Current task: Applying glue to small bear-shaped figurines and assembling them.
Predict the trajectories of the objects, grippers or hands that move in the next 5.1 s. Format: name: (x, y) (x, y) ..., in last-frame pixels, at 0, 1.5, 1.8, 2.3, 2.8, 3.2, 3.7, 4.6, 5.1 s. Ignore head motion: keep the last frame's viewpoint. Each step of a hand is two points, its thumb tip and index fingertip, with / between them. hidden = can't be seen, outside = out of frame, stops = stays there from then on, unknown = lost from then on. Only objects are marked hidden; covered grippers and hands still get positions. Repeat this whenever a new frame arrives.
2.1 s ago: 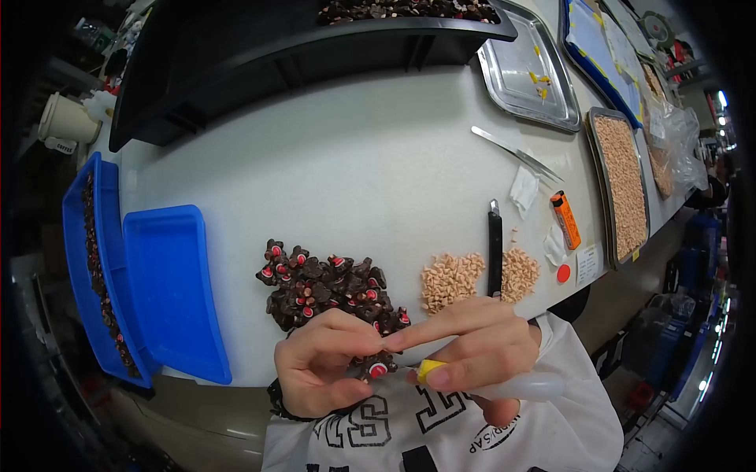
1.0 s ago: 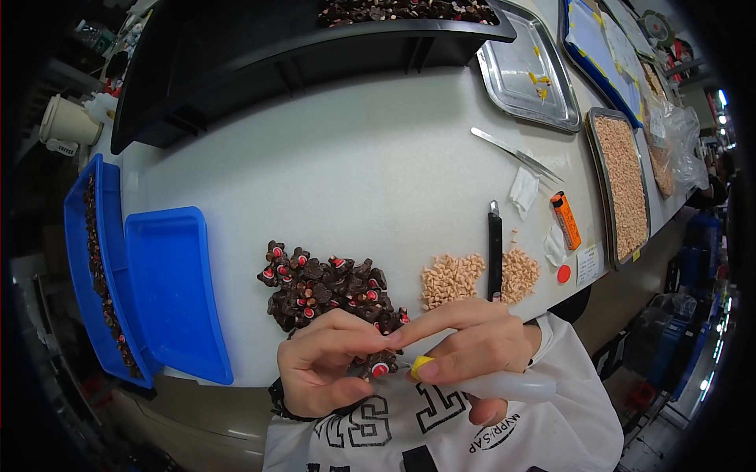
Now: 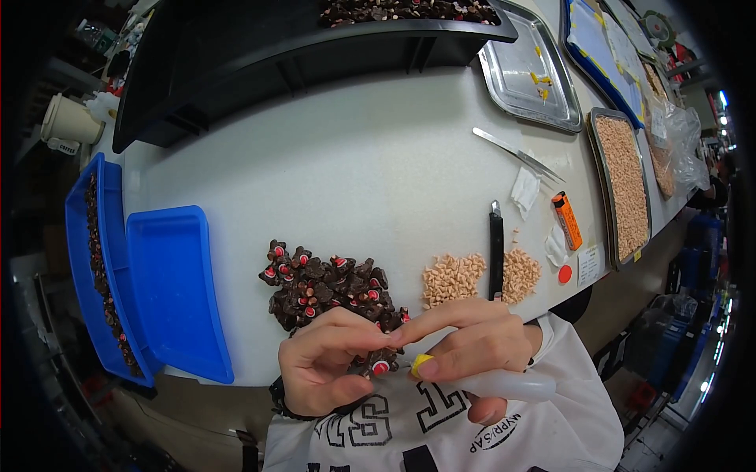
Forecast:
glue bottle with yellow cap: (489, 382) (489, 382) (489, 382) (488, 381) (488, 381) (493, 381) (495, 379) (504, 396) (495, 393)
right hand: (489, 422)/(431, 367) (486, 421)/(430, 367) (484, 421)/(428, 367) (486, 414)/(431, 366) (479, 419)/(428, 362) (503, 428)/(436, 368) (520, 417)/(441, 367) (537, 437)/(453, 396) (521, 418)/(440, 390)

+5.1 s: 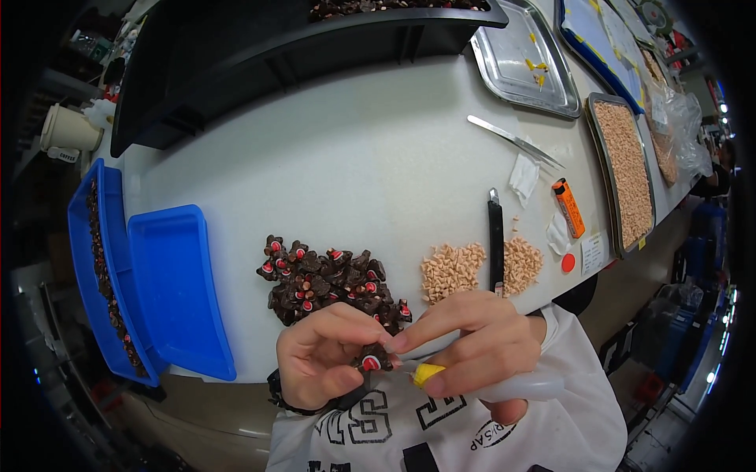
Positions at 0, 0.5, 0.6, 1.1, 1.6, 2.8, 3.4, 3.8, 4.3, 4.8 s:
glue bottle with yellow cap: (493, 386) (492, 384) (490, 383) (498, 383) (510, 374) (517, 356) (478, 362) (475, 358) (492, 365) (567, 245)
brown bear figurine with red mouth: (372, 359) (371, 358) (371, 357) (374, 357) (360, 362) (385, 367) (387, 340) (391, 344) (389, 345) (393, 359)
right hand: (521, 413)/(435, 383) (524, 406)/(437, 381) (522, 405)/(435, 379) (529, 401)/(441, 378) (456, 398)/(469, 398) (452, 336)/(490, 338) (408, 356)/(451, 354) (405, 360)/(446, 350) (421, 362)/(459, 366) (550, 234)/(567, 225)

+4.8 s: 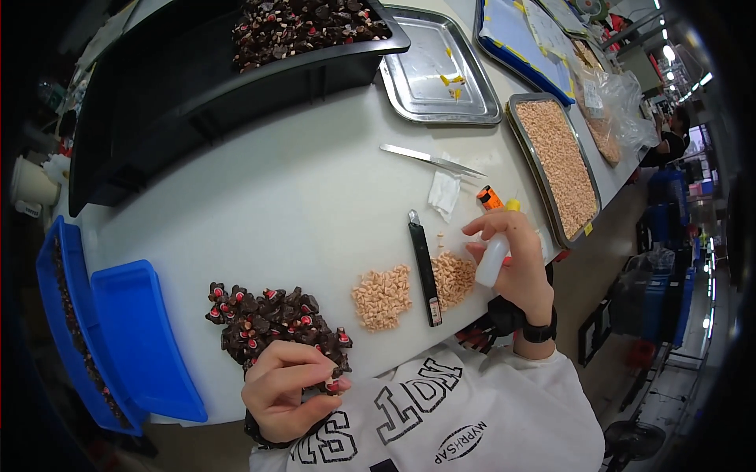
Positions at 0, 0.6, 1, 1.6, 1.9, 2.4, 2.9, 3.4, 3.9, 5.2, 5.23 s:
glue bottle with yellow cap: (496, 250) (457, 240) (420, 383) (414, 384) (408, 387) (415, 376) (425, 367) (419, 374) (420, 370) (425, 372) (423, 375)
brown bear figurine with red mouth: (332, 382) (326, 384) (332, 385) (320, 386) (317, 383) (321, 379) (306, 389) (308, 382) (320, 382) (307, 382) (308, 381)
left hand: (342, 397)/(325, 372) (337, 402)/(322, 362) (331, 395)/(337, 361) (318, 386)/(338, 361) (318, 383)/(338, 358) (329, 376)/(336, 353) (305, 397)/(319, 367) (319, 399)/(317, 360) (329, 394)/(322, 377) (315, 387)/(304, 379) (314, 387)/(302, 377)
right hand: (478, 243)/(492, 232) (451, 245)/(456, 234) (380, 407)/(404, 398) (371, 403)/(389, 392) (376, 408)/(381, 394) (358, 379)/(385, 389) (360, 392)/(390, 389) (361, 393)/(383, 389) (361, 383)/(380, 382) (360, 383)/(387, 374) (359, 383)/(382, 373)

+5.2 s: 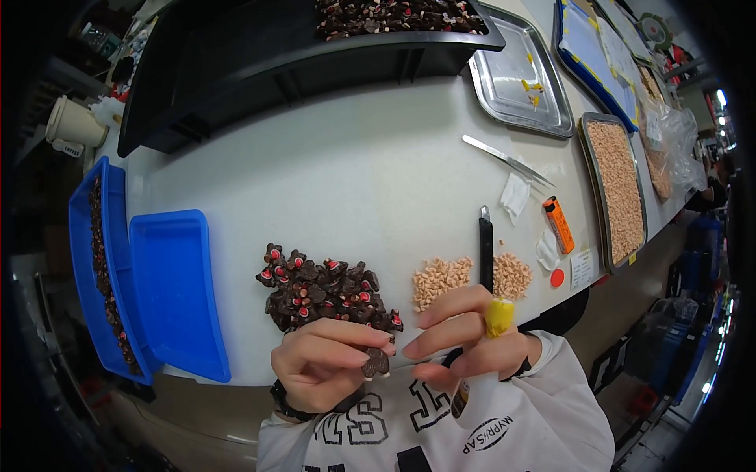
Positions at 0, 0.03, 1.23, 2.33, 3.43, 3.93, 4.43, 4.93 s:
glue bottle with yellow cap: (486, 366) (483, 368) (469, 367) (467, 361) (509, 378) (525, 380) (529, 369) (516, 373)
brown bear figurine with red mouth: (377, 361) (378, 360) (384, 362) (385, 361) (239, 370) (157, 242) stops
brown bear figurine with red mouth: hidden hidden hidden hidden hidden hidden (291, 344) (273, 344)
left hand: (365, 366)/(361, 356) (364, 366)/(359, 355) (378, 364)/(368, 361) (379, 364)/(369, 361) (234, 381)/(224, 357) (278, 407)/(255, 380) (291, 361)/(281, 339) (286, 351)/(268, 330)
right hand: (414, 369)/(455, 362) (412, 368)/(451, 360) (404, 365)/(440, 365) (407, 363)/(437, 357) (447, 401)/(496, 351) (467, 407)/(514, 350) (507, 389)/(528, 323) (491, 400)/(511, 334)

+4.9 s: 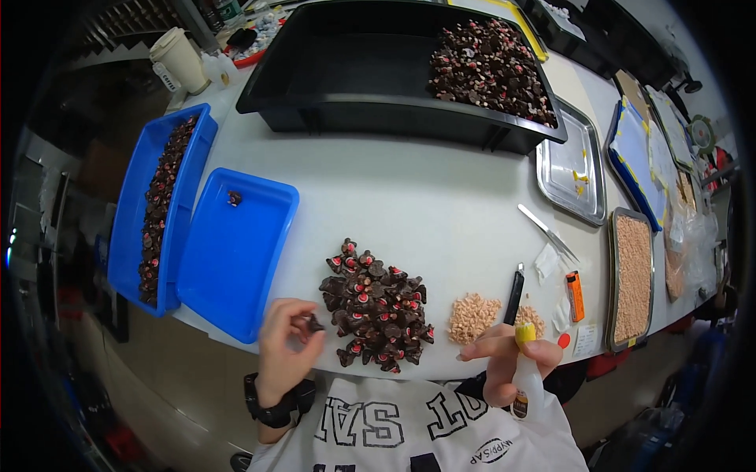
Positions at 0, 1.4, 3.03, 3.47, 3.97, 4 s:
glue bottle with yellow cap: (527, 375) (480, 372) (510, 357) (504, 364) stops
brown bear figurine with red mouth: (312, 323) hidden (423, 343) stops
left hand: (319, 334)/(313, 309) (422, 357)/(416, 347) (412, 363)/(426, 328) stops
right hand: (501, 399)/(529, 341) (419, 378)/(448, 376) (535, 401)/(473, 348) (530, 396)/(468, 352) (527, 384)/(463, 354) (526, 383)/(463, 354)

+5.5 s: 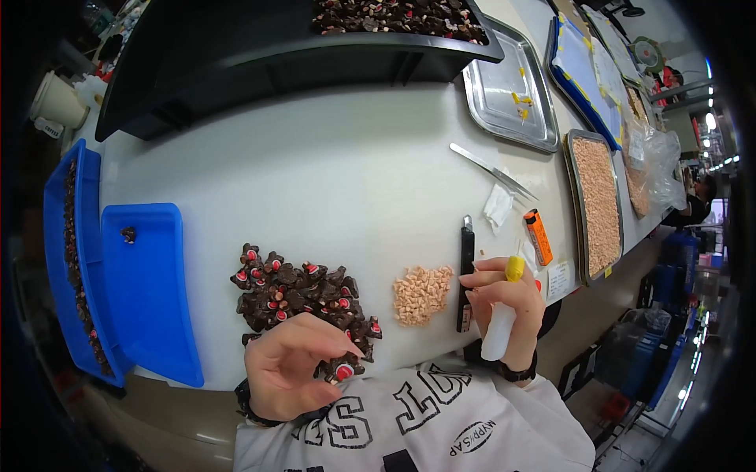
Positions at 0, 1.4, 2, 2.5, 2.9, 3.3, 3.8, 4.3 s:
glue bottle with yellow cap: (502, 316) (469, 292) (463, 373) (451, 361) (448, 367) (445, 356) (525, 263) (503, 257)
brown bear figurine with red mouth: (344, 368) (360, 360) (356, 359) (362, 359) (364, 362) (368, 366) (351, 369) (359, 366)
left hand: (336, 397)/(334, 348) (354, 380)/(342, 340) (364, 380)/(345, 359) (368, 374)/(351, 357) (367, 377)/(356, 363) (366, 380)/(369, 374) (358, 390)/(348, 375) (365, 390)/(362, 360)
right hand: (473, 305)/(479, 289) (462, 284)/(459, 271) (390, 378)/(415, 385) (384, 376)/(413, 364) (381, 384)/(409, 367) (383, 385)/(405, 359) (503, 255)/(522, 243) (491, 257)/(500, 244)

